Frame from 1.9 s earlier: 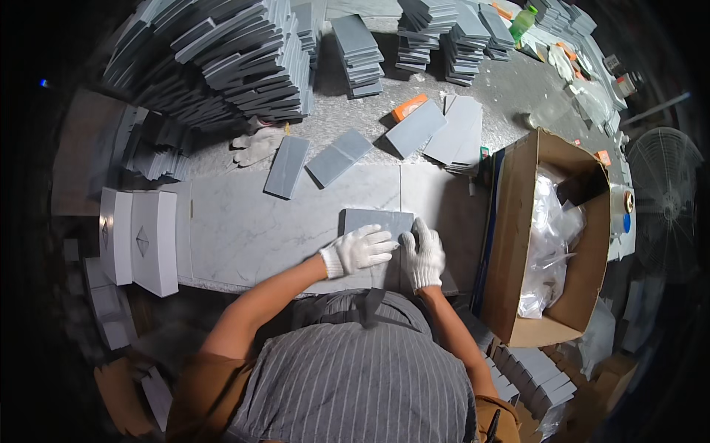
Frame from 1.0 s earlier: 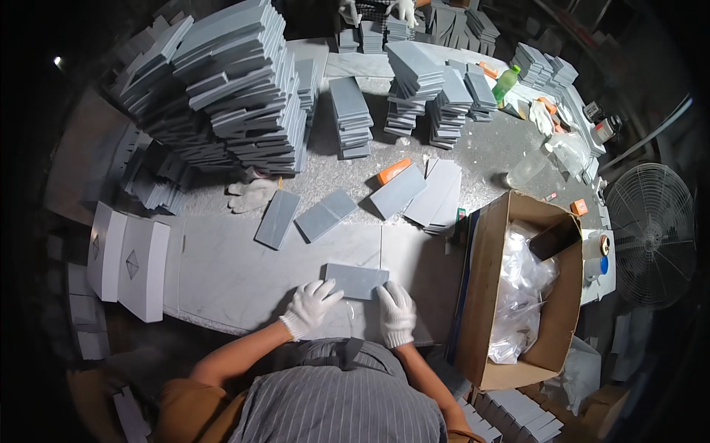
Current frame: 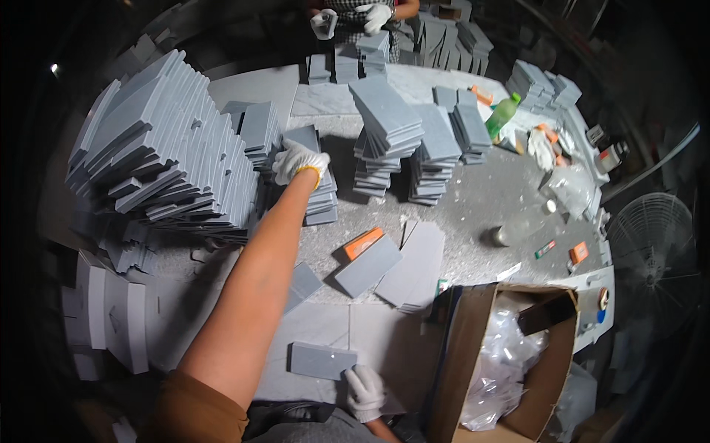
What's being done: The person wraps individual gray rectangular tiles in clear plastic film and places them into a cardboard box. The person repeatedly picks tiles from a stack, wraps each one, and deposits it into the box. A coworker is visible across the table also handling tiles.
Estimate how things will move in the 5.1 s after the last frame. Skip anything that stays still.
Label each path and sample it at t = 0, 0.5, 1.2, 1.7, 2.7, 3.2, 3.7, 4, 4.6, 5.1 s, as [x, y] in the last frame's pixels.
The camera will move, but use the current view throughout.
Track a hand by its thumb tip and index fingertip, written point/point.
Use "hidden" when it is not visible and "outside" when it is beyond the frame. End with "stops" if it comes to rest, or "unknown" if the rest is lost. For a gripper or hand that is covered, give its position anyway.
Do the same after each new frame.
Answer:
gray rectangular tile: [304, 148] [315, 301] [328, 360] [325, 357] [329, 359] [327, 364] [320, 368] stops
clear plastic film strip: [331, 381] [328, 380] [339, 387] [330, 386] [333, 380] [331, 387] [326, 388] [325, 392] [326, 391] [323, 398]
left hand: [323, 161]/[284, 146] [301, 321]/[305, 276] [318, 373]/[333, 342] [314, 367]/[289, 331] [331, 370]/[347, 345] [330, 378]/[343, 350] [298, 407]/[304, 390] [294, 409]/[300, 391] [301, 411]/[298, 407] [302, 391]/[303, 378]
right hand: [354, 386]/[350, 372] [355, 378]/[351, 368] [363, 384]/[362, 373] [349, 379]/[364, 362] [340, 404]/[337, 405] [353, 414]/[348, 417] [342, 407]/[339, 413] [356, 412]/[354, 414] [334, 406]/[332, 413] [356, 418]/[348, 419]

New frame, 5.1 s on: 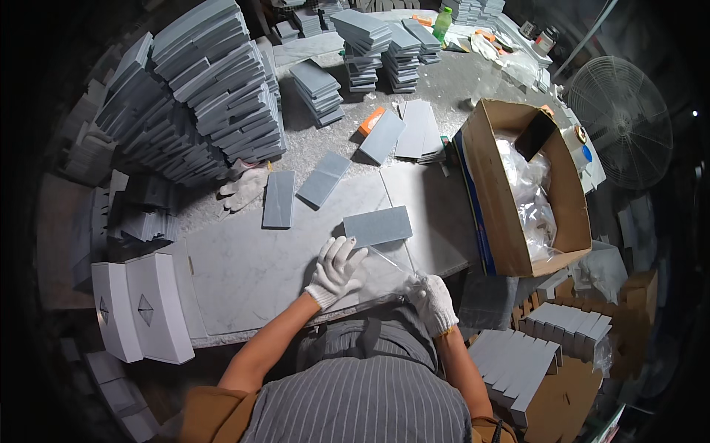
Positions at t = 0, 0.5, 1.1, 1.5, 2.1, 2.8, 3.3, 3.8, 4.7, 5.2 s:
gray rectangular tile: [313, 76] [313, 76] [313, 76] [313, 76] [313, 76] [313, 76] [313, 76] [313, 76] [313, 76] [296, 73]
clear plastic film strip: [387, 269] [382, 269] [400, 228] [356, 154] [352, 191] [357, 224] [364, 213] [357, 216] [345, 207] [351, 218]
left hand: [362, 280]/[362, 253] [362, 261]/[354, 243] [380, 233]/[383, 215] [359, 140]/[362, 139] [331, 177]/[310, 177] [353, 254]/[347, 252] [349, 211]/[340, 214] [311, 211]/[292, 205] [329, 156]/[324, 147] [321, 69]/[283, 71]
right hand: [427, 273]/[419, 281] [409, 267]/[401, 271] [427, 199]/[415, 215] [421, 174]/[414, 170] [394, 207]/[396, 206] [391, 203]/[394, 207] [390, 197]/[391, 200] [387, 196]/[394, 203] [385, 196]/[395, 205] [385, 202]/[394, 212]

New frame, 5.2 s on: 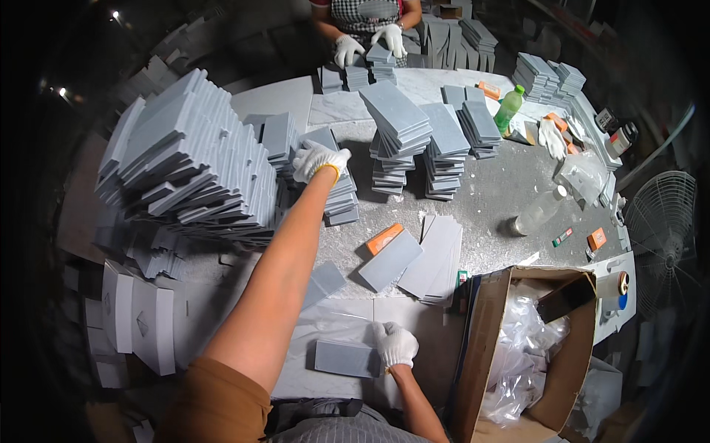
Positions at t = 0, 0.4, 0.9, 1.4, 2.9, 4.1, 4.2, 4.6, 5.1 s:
gray rectangular tile: [322, 148] [319, 142] [351, 366] [355, 355] [351, 357] stops
gray rectangular tile: [394, 107] [394, 107] [394, 107] [394, 107] [394, 107] [392, 105] [405, 106] [400, 119] [372, 262]
clear plastic film strip: [338, 327] [333, 327] [335, 317] [337, 314] [325, 387] [335, 387] [342, 383] hidden hidden
left hand: [347, 152]/[305, 144] [339, 155]/[304, 135] [336, 380]/[356, 353] [341, 369]/[365, 347] [317, 365]/[318, 362] [385, 136]/[404, 104] [397, 114]/[416, 97] [389, 123]/[417, 110] [368, 275]/[369, 236]
right hand: [377, 323]/[385, 332] [378, 322]/[386, 327] [378, 318]/[387, 325] [379, 317]/[387, 322] [350, 415]/[351, 405] [363, 391]/[358, 382] [366, 386]/[360, 376] [367, 366]/[360, 357] [360, 365]/[353, 358]

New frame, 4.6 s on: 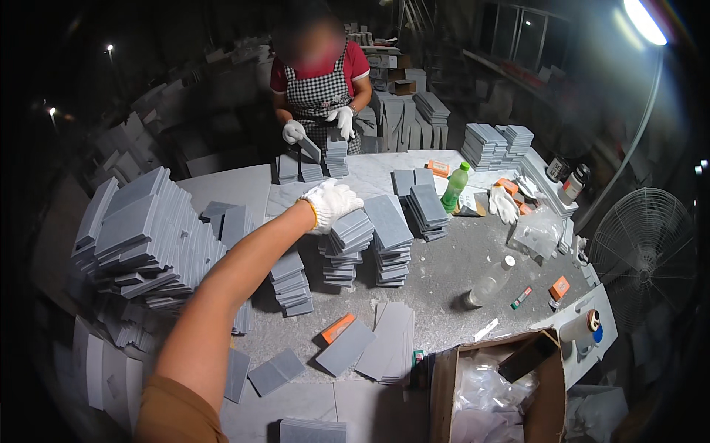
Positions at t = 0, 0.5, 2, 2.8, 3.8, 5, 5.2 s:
gray rectangular tile: [342, 216] [321, 356] [319, 440] [317, 440] [310, 440] stops
clear plastic film strip: hidden hidden outside outside [315, 406] [316, 418] [313, 420]
left hand: [331, 221]/[357, 206] [318, 365]/[315, 332] outside/[327, 421] outside/[334, 429] [303, 416]/[298, 405] [307, 248]/[265, 237] [291, 251]/[261, 239]
right hand: [333, 442]/[325, 435] [326, 441]/[318, 436] outside outside [346, 401]/[342, 404] [344, 410]/[344, 416] [341, 412]/[344, 417]

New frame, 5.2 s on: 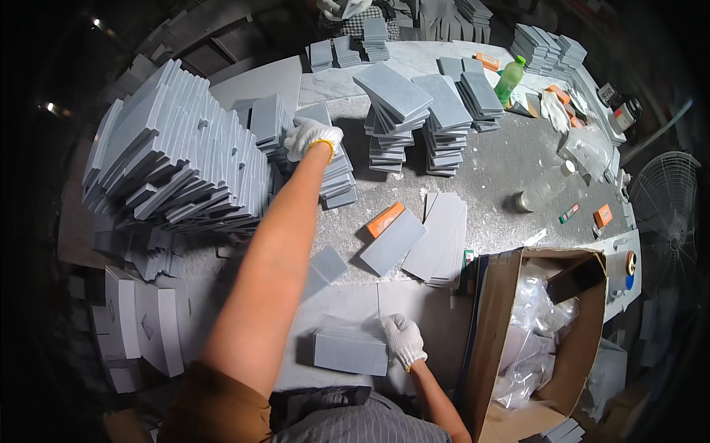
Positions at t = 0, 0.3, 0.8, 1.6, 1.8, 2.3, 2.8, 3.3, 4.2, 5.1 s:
gray rectangular tile: [314, 124] [328, 152] [352, 355] [357, 347] stops
clear plastic film strip: [353, 328] [358, 324] [363, 320] [351, 317] [348, 316] [355, 317] [348, 360] [355, 367] [354, 360] [357, 351]
left hand: [334, 134]/[299, 124] [337, 187]/[312, 143] [334, 366]/[361, 346] [335, 335]/[316, 309] [341, 338]/[317, 311] [334, 323]/[336, 312] [326, 356]/[325, 340] [365, 361]/[370, 339] [343, 357]/[354, 331] [340, 336]/[337, 312]
right hand: [383, 318]/[385, 324] [386, 315]/[384, 321] [388, 308]/[388, 318] [389, 301]/[382, 303] [389, 301]/[381, 305] [382, 319]/[381, 309] [388, 378]/[380, 372] [360, 371]/[376, 335] [369, 361]/[370, 334] [379, 351]/[399, 331]

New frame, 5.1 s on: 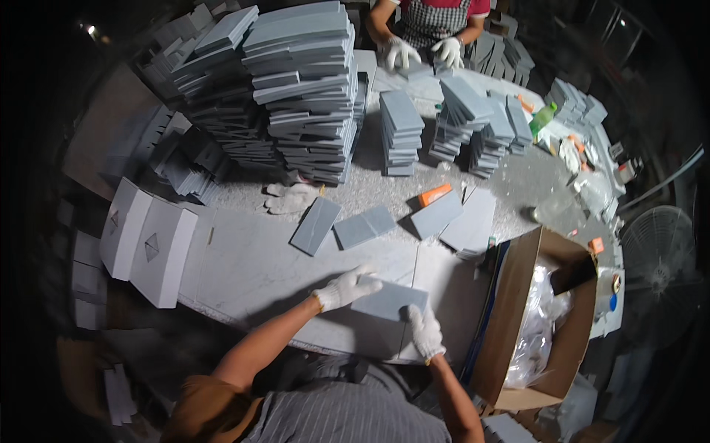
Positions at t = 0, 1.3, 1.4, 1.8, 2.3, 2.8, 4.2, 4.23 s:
gray rectangular tile: [389, 300] [259, 291] stops
clear plastic film strip: [389, 305] [262, 294] stops
clear plastic film strip: hidden hidden hidden [528, 346] [557, 296] [430, 307] [384, 316] [386, 318]
left hand: [377, 287]/[372, 270] [409, 372]/[393, 365] [415, 382]/[401, 374] [406, 376]/[399, 364] [434, 368]/[444, 323] [393, 278]/[398, 281] [397, 290]/[399, 266] [402, 299]/[407, 272]
right hand: [410, 308]/[425, 297] [476, 360]/[476, 349] [521, 380]/[525, 370] [529, 350]/[546, 345] [555, 324]/[552, 318] [448, 318]/[474, 289] [433, 317]/[426, 320] [434, 316]/[427, 319]

